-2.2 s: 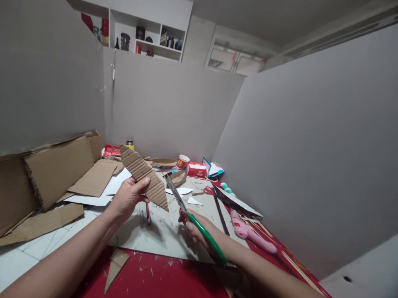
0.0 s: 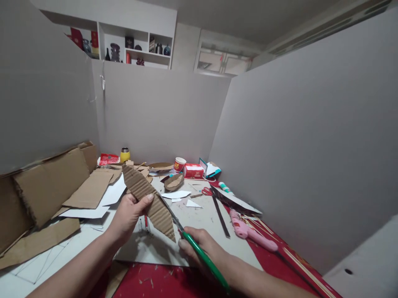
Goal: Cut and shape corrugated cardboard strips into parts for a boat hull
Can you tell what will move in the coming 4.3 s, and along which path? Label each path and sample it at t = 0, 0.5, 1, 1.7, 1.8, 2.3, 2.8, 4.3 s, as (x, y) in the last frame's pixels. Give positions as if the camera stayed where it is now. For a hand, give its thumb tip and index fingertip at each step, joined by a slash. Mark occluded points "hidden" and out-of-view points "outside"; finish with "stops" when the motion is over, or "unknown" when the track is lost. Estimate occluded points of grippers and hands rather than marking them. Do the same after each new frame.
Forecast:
leaf-shaped corrugated cardboard piece: (149, 201) (152, 203) (153, 207) (159, 216) (162, 221) (162, 212) (175, 193) (164, 227)
large scissors with green and red handles: (186, 236) (184, 236) (185, 238) (185, 236) (185, 236) (191, 226) (218, 194) (184, 229)
left hand: (155, 195)/(156, 196) (156, 193)/(155, 194) (158, 196)/(157, 196) (162, 201)/(163, 204) (163, 203)/(164, 207) (161, 199)/(163, 207) (143, 183)/(147, 176) (161, 199)/(160, 196)
right hand: (178, 239)/(187, 249) (175, 246)/(179, 251) (176, 243)/(180, 256) (175, 246)/(180, 252) (175, 242)/(179, 250) (178, 239)/(176, 243) (202, 201)/(208, 197) (181, 243)/(172, 239)

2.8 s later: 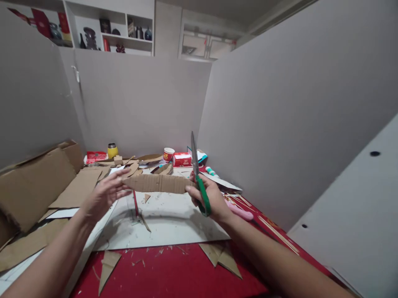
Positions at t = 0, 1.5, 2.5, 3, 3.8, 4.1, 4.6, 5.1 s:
leaf-shaped corrugated cardboard piece: (159, 183) (149, 215) (134, 201) (138, 211) (191, 169) (179, 165) (156, 197) (150, 209)
large scissors with green and red handles: (198, 179) (168, 214) (171, 205) (174, 218) stops
cardboard boat hull: (164, 170) (164, 170) (164, 170) (164, 170) (166, 169) (165, 176) (153, 210) (140, 228)
left hand: (126, 178)/(131, 171) (144, 190)/(145, 188) (132, 183)/(135, 178) (138, 188)/(139, 183) (164, 176)/(165, 173) (156, 188)/(158, 190) (138, 234)/(148, 232) (117, 262)/(134, 258)
right hand: (184, 187)/(190, 183) (164, 227)/(159, 225) (163, 211)/(173, 218) (164, 209)/(164, 205) (196, 165)/(197, 164) (187, 160)/(188, 158) (165, 185)/(165, 186) (158, 198)/(162, 198)

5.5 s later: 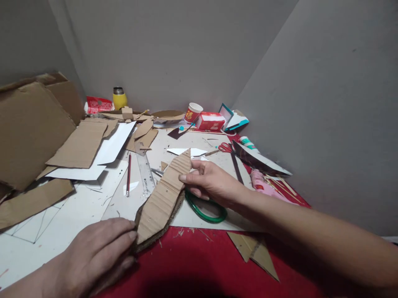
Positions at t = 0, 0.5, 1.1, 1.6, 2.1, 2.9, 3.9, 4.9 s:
leaf-shaped corrugated cardboard piece: (164, 197) (161, 201) (165, 206) (167, 206) (171, 204) (166, 212) (160, 216) (170, 210)
cardboard boat hull: (157, 228) (158, 226) (163, 229) (163, 230) (166, 228) (165, 228) (157, 225) (165, 227)
left hand: (125, 251)/(134, 238) (129, 256)/(138, 237) (127, 244)/(146, 233) (131, 244)/(149, 231) (139, 239)/(158, 228) (140, 240)/(159, 226) (147, 235)/(152, 200) (147, 237)/(154, 206)
right hand: (179, 179)/(181, 175) (173, 185)/(178, 183) (178, 197)/(178, 192) (181, 196)/(182, 193) (181, 196)/(183, 194) (176, 211)/(164, 212) (174, 220)/(167, 212) (192, 213)/(176, 195)

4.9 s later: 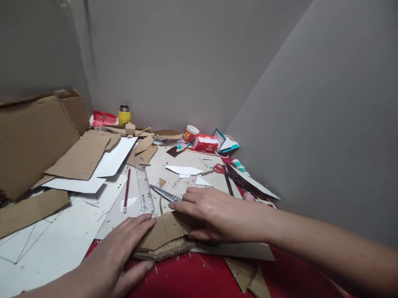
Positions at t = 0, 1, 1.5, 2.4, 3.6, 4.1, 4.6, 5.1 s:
leaf-shaped corrugated cardboard piece: (169, 228) (171, 240) (161, 238) (147, 195) (156, 220) (157, 232) (168, 244) (172, 258)
large scissors with green and red handles: (168, 195) (168, 195) (170, 187) (190, 195) (191, 221) (192, 219) (191, 220) (191, 222)
cardboard boat hull: (165, 248) (149, 271) stops
left hand: (143, 258)/(154, 223) (174, 234)/(169, 216) (165, 227)/(153, 195) (138, 179)/(132, 158) (157, 206)/(155, 201) (157, 209)/(157, 213) (167, 225)/(169, 227) (155, 206)/(162, 213)
right hand: (191, 233)/(176, 213) (198, 230)/(191, 235) (193, 222)/(191, 210) (205, 250)/(186, 216) (202, 287)/(186, 263) (196, 268)/(197, 264) unknown

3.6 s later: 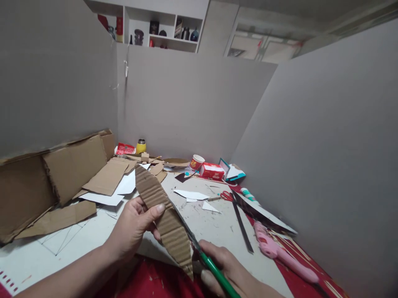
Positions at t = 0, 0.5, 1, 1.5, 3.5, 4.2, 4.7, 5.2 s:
leaf-shaped corrugated cardboard piece: (165, 218) (165, 226) (173, 235) (175, 245) (178, 254) (174, 242) (162, 210) (178, 217)
large scissors with green and red handles: (204, 257) (205, 255) (204, 257) (204, 260) (206, 245) (207, 237) (208, 232) (234, 212)
left hand: (166, 206)/(165, 206) (166, 208)/(166, 214) (173, 220)/(174, 226) (165, 205)/(169, 214) (167, 214)/(171, 221) (178, 237)/(175, 225) (166, 204)/(166, 206) (168, 228)/(170, 223)
right hand: (198, 274)/(189, 268) (196, 267)/(200, 274) unknown

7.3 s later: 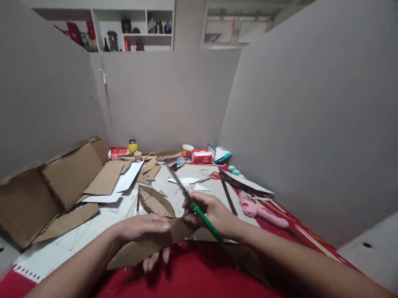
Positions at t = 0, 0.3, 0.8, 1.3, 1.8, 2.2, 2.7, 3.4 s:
leaf-shaped corrugated cardboard piece: (154, 243) (152, 210) (144, 194) (138, 186) (144, 190) (141, 190) stops
large scissors with green and red handles: (195, 208) (201, 193) (188, 199) (194, 219) (193, 225) stops
left hand: (173, 226)/(182, 241) (155, 192)/(171, 223) (162, 199)/(165, 198) (151, 191)/(150, 196) (159, 199)/(162, 206) stops
right hand: (184, 219)/(189, 212) (184, 201)/(191, 196) (174, 203)/(182, 199) (192, 235)/(187, 233) (191, 241)/(187, 238) (191, 249)/(185, 232) (189, 249)/(184, 232) (190, 246)/(185, 236)

